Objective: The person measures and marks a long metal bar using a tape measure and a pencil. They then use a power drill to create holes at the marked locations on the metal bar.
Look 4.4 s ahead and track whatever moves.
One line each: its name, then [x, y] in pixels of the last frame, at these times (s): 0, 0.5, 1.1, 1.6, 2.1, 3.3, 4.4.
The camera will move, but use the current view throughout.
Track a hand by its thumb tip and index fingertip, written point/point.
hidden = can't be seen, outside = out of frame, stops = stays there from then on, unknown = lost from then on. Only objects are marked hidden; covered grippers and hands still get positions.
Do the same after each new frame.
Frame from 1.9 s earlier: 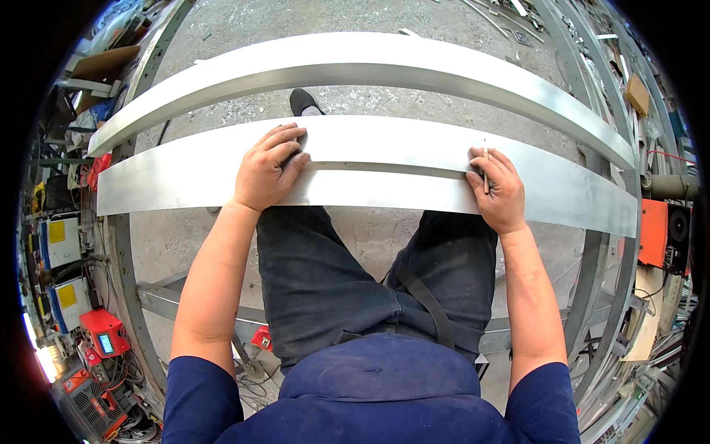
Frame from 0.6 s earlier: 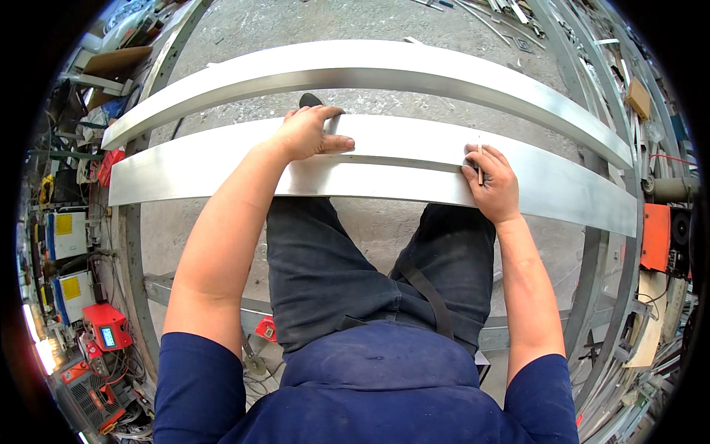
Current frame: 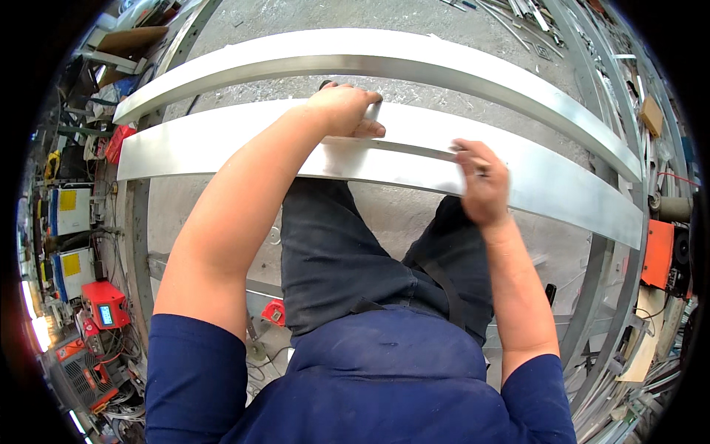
short narrow metal strip: [399, 143] [421, 147] [414, 145] [426, 146] [278, 82] [178, 292] [173, 279]
wooden pencil: [479, 168] [325, 150] [475, 174] [560, 188] [543, 171] stops
left hand: [379, 135]/[374, 99] [376, 135]/[377, 95] [375, 133]/[379, 95] [371, 131]/[368, 102] [257, 140]/[251, 138] [192, 293]/[198, 297] [185, 242]/[159, 250]
right hand: [454, 154]/[453, 142] [329, 153]/[328, 149] [467, 170]/[464, 164] [554, 181]/[558, 170] [536, 169]/[546, 157] stops

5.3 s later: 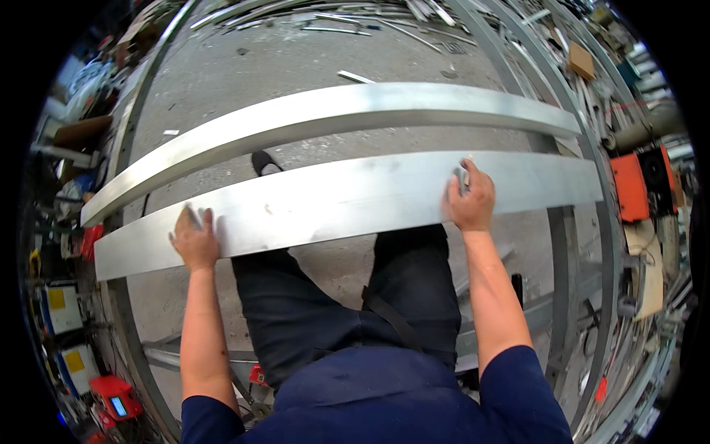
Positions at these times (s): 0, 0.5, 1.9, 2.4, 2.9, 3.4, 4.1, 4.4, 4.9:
wooden pencil: [466, 173] [462, 176] [524, 208] [524, 248] [362, 295] [504, 259] [524, 207] [530, 201] [529, 196]
red tape measure: [257, 374] [257, 374] [257, 374] [229, 352] [336, 327] [293, 328] [347, 291] [385, 256] [389, 246]
left hand: [208, 213]/[185, 204] [207, 215]/[190, 209] [259, 369]/[239, 372] [237, 355]/[232, 336] [352, 335]/[344, 283] [302, 338]/[303, 318] [360, 263]/[346, 268] [410, 231]/[393, 237] [415, 222]/[397, 227]
right hand: [454, 179]/[463, 161] [453, 178]/[460, 162] [505, 214]/[507, 198] [511, 249]/[523, 230] [350, 328]/[351, 312] [480, 273]/[488, 264] [521, 202]/[521, 208] [524, 194]/[527, 199] [523, 191]/[528, 196]

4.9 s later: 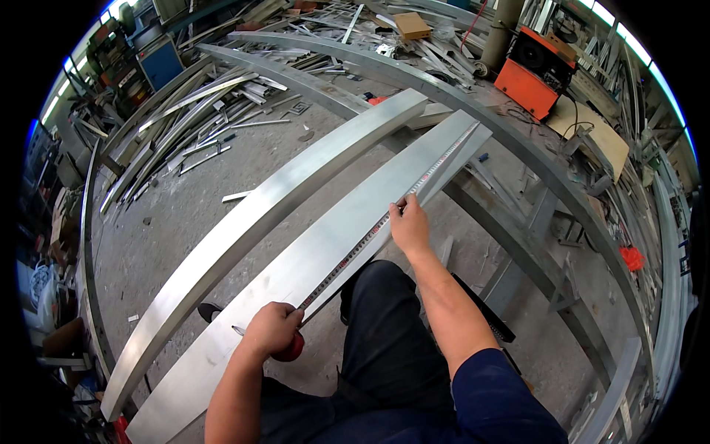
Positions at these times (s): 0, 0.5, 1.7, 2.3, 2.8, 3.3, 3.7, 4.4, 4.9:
wooden pencil: [401, 205] [498, 182] [354, 240] [353, 242] [364, 228] [365, 240] [360, 241] [298, 277] [297, 279]
red tape measure: [288, 346] [214, 385] [194, 412] [194, 412] [201, 410] stops
left hand: [301, 313]/[296, 322] [215, 357]/[213, 368] [195, 383]/[199, 393] stops
right hand: [391, 206]/[400, 205] [514, 175]/[495, 170] [347, 248]/[347, 234] [349, 249]/[347, 233] [351, 230]/[351, 215] [354, 239]/[352, 236] [348, 240]/[346, 240] [289, 287]/[291, 287] [288, 288]/[293, 288]

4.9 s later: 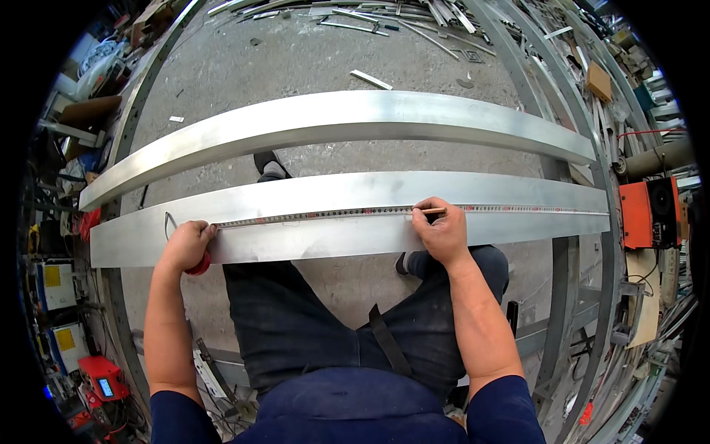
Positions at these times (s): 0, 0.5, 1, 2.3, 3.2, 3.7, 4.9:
wooden pencil: [429, 211] [430, 211] [430, 211] [429, 212] [445, 201] [359, 223] [289, 220]
right hand: [414, 212]/[415, 214] [414, 212]/[415, 214] [413, 211]/[414, 213] [412, 212]/[413, 214] [429, 200]/[425, 200] [344, 226]/[344, 221] [281, 223]/[283, 221]

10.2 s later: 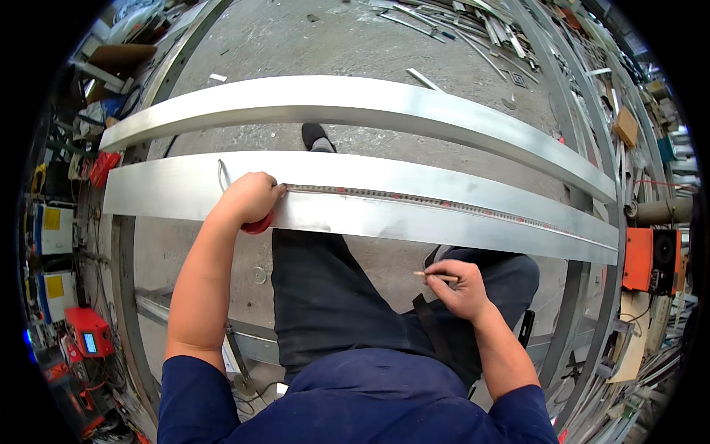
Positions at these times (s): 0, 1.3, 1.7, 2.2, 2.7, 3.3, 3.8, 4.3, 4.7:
long wide aluminum bar: [364, 196] [364, 196] [364, 196] [377, 191] [385, 178] [394, 124] [374, 122] [371, 148] [372, 172]
wooden pencil: [438, 276] [432, 273] [428, 276] [526, 242] [533, 204] [536, 143] [538, 144] [541, 166] [538, 195]
red tape measure: [257, 223] [326, 333] [289, 326] [247, 246] [240, 227] [236, 171] [242, 171] [247, 195] hidden
left hand: [282, 188]/[269, 197] [358, 312]/[353, 311] [313, 283]/[318, 289] [237, 207]/[247, 225] [228, 184]/[238, 190] [264, 146]/[245, 97] [266, 141]/[249, 102] [261, 163]/[238, 127] [251, 192]/[241, 166]
right hand: [430, 278]/[427, 273] [427, 276]/[427, 273] [425, 279]/[424, 278] [499, 258]/[515, 234] [508, 226]/[527, 196] [514, 176]/[526, 149] [516, 178]/[528, 152] [516, 198]/[530, 172] [514, 222]/[526, 201]

